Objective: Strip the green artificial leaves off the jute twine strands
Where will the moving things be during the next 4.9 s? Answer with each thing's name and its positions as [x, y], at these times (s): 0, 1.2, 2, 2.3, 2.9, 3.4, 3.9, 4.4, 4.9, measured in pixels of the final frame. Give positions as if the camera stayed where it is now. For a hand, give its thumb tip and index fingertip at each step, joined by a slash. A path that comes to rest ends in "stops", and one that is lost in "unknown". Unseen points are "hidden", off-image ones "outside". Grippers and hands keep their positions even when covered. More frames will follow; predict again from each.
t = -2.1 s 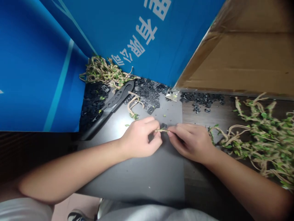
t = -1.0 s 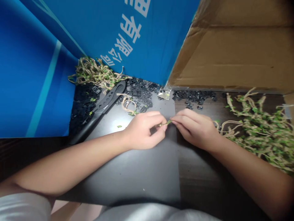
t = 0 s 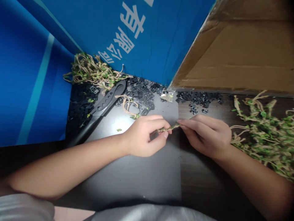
left hand: [166, 132]/[170, 135] [168, 128]/[170, 132] [168, 136]/[165, 139] [167, 136]/[167, 136] [164, 133]/[168, 133] [167, 132]/[168, 133] [170, 131]/[172, 128] [168, 130]/[168, 129] [166, 129]/[166, 129]
right hand: [182, 127]/[178, 123] [173, 134]/[173, 132] [175, 133]/[175, 132] [174, 133]/[175, 135] [174, 134]/[174, 133] [178, 129]/[175, 128] [176, 127]/[173, 127] [176, 128]/[173, 129] [179, 129]/[170, 130]

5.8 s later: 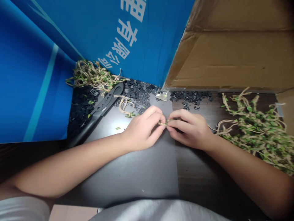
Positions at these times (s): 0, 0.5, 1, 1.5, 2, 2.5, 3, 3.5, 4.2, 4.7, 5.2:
jute twine strand with green leaves: [165, 124] [166, 124] [165, 122] [166, 124] [165, 122] [165, 123] [165, 122] [167, 125] [169, 129] stops
left hand: [163, 126]/[163, 125] [167, 128]/[166, 127] [166, 125]/[166, 125] [162, 126]/[165, 124] [160, 125]/[163, 124] [160, 124]/[162, 124] [160, 124]/[161, 124] [160, 126]/[161, 125] [162, 130]/[163, 129] [163, 131]/[164, 131] [163, 133]/[166, 132]
right hand: [170, 127]/[169, 127] [171, 123]/[171, 123] [169, 127]/[170, 123] [169, 126]/[170, 124] [168, 127]/[168, 123] [170, 127]/[169, 127] [169, 124]/[168, 124] [173, 132]/[179, 137] [176, 136]/[169, 132] [177, 142]/[168, 134] [174, 137]/[169, 134]

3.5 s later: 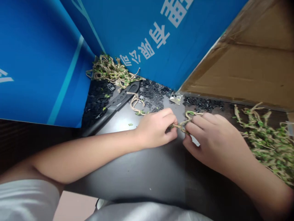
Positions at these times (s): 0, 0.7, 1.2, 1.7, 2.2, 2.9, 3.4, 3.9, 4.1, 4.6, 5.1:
jute twine strand with green leaves: [181, 126] [182, 131] [182, 133] [182, 133] [181, 133] [181, 129] [183, 132] [180, 128] [181, 129] [183, 132] [181, 132]
left hand: [174, 127]/[174, 126] [175, 131]/[176, 130] [175, 132]/[176, 132] [176, 134]/[178, 133] [177, 133]/[178, 132] [176, 129]/[178, 129] [178, 134]/[180, 133] [175, 124]/[176, 124] [174, 124]/[175, 124] [177, 132]/[179, 132] [176, 130]/[177, 131]
right hand: [186, 134]/[192, 140] [188, 139]/[181, 134] [188, 145]/[180, 136] [185, 140]/[181, 136] [182, 142]/[179, 136] [183, 142]/[179, 134] [183, 138]/[183, 137] [184, 142]/[188, 148] [185, 142]/[191, 148] [183, 138]/[184, 137] [185, 140]/[182, 137]

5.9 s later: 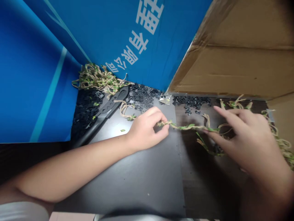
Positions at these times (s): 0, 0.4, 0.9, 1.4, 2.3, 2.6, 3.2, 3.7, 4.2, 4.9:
jute twine strand with green leaves: [180, 128] [176, 134] [174, 139] [175, 138] [174, 136] [175, 137] [173, 141] [175, 143] [172, 145] [172, 142]
left hand: [166, 125]/[166, 126] [171, 135]/[170, 135] [167, 141]/[172, 139] [173, 138]/[174, 136] [171, 137]/[169, 138] [172, 138]/[169, 139] [179, 149]/[168, 140] [178, 145]/[169, 144] [175, 141]/[169, 143] [170, 146]/[182, 135]
right hand: [207, 127]/[213, 108] [178, 142]/[171, 130] [180, 140]/[176, 138] [181, 143]/[173, 139] [179, 141]/[176, 137] [180, 142]/[176, 142] [179, 145]/[176, 144] [178, 147]/[174, 146] [178, 146]/[173, 145] [177, 145]/[175, 144]

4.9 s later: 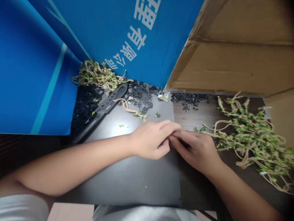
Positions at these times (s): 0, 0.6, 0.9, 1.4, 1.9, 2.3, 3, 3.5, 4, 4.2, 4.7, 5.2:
jute twine strand with green leaves: [170, 136] [174, 134] [175, 133] [178, 133] [174, 128] [174, 133] stops
left hand: [167, 140]/[180, 129] [167, 134]/[170, 136] [174, 137]/[170, 140] [176, 138]/[180, 139] [170, 132]/[177, 130] [169, 136]/[170, 135] [167, 134]/[171, 134] [171, 133]/[172, 132] [171, 133]/[171, 132] [170, 133]/[170, 133] [169, 131]/[168, 130] [170, 131]/[169, 131]
right hand: [174, 139]/[172, 139] [180, 138]/[178, 138] [183, 136]/[178, 132] [180, 135]/[173, 131] [173, 142]/[170, 139] [177, 138]/[175, 137] [175, 138]/[173, 137] [178, 133]/[173, 130] [179, 130]/[174, 128] [182, 130]/[178, 127] [175, 141]/[169, 137] [174, 136]/[170, 136]

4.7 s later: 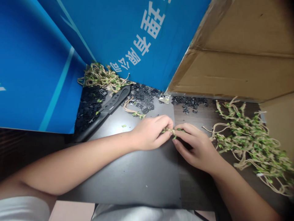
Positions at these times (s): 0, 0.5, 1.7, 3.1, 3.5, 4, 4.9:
left hand: [170, 132]/[169, 131] [171, 132]/[170, 132] [176, 135]/[178, 136] [175, 132]/[174, 127] [176, 134]/[175, 129] [171, 134]/[176, 132] [167, 131]/[171, 130]
right hand: [175, 141]/[170, 137] [174, 137]/[171, 137] [179, 136]/[178, 137] [178, 134]/[180, 131] [180, 133]/[181, 133] [180, 137]/[181, 137] [179, 136]/[178, 136]

